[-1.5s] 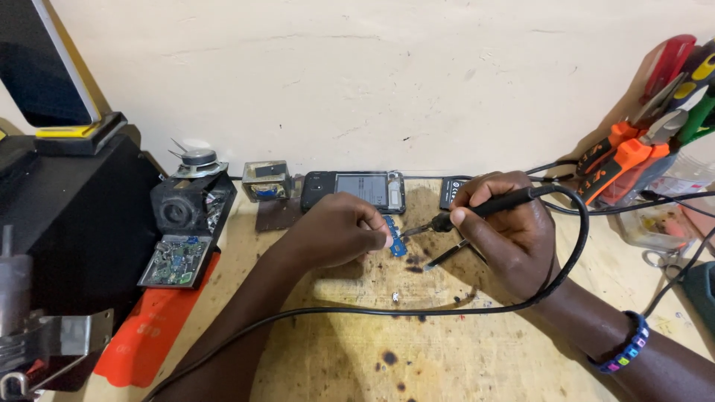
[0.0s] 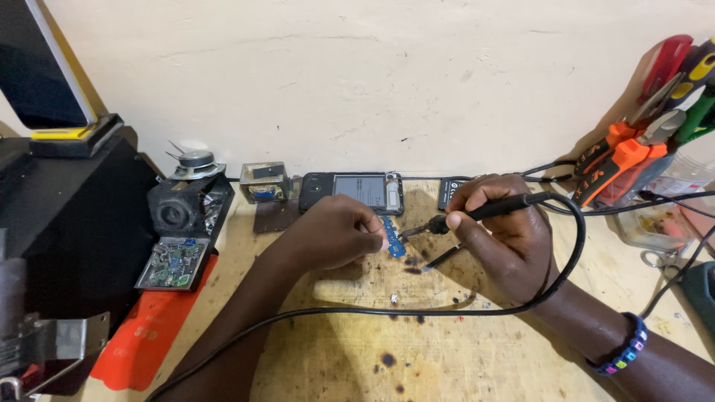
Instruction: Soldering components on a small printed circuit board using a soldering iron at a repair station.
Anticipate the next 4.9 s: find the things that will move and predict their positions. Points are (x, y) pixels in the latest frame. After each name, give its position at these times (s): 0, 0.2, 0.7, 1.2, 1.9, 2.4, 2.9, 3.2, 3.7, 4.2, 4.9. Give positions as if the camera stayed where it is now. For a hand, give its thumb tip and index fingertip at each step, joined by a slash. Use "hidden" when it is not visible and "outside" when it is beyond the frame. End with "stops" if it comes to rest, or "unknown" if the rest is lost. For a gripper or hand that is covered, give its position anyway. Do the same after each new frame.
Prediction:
black corded soldering iron: (478, 213) (475, 215) (471, 223) (475, 220) (485, 196) (314, 66) (140, 218) (133, 245) (149, 239) stops
left hand: (382, 238)/(379, 253) (382, 238)/(380, 251) (381, 241)/(380, 253) (382, 240)/(379, 252) (396, 242)/(393, 247) (463, 226)/(435, 242) (420, 209)/(386, 236) (413, 206)/(390, 227) (416, 211)/(397, 232) (407, 195)/(380, 223) (405, 195)/(383, 222)
right hand: (454, 217)/(470, 209) (450, 218)/(465, 212) (444, 225)/(456, 221) (450, 222)/(463, 218) (468, 195)/(491, 186) (278, 85)/(310, 75) (105, 223)/(113, 204) (162, 250)/(128, 243) (304, 185)/(288, 169) (401, 177)/(391, 169) (402, 179)/(391, 173)

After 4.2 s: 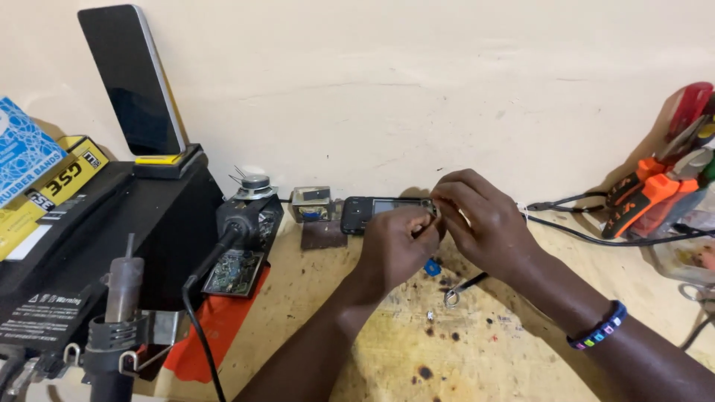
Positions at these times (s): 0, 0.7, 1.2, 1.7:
left hand: (444, 217)/(419, 242) (441, 217)/(421, 240) (441, 213)/(430, 239) (426, 199)/(423, 217)
right hand: (440, 200)/(432, 193) (441, 202)/(431, 197) (445, 202)/(434, 196) (483, 157)/(477, 154)

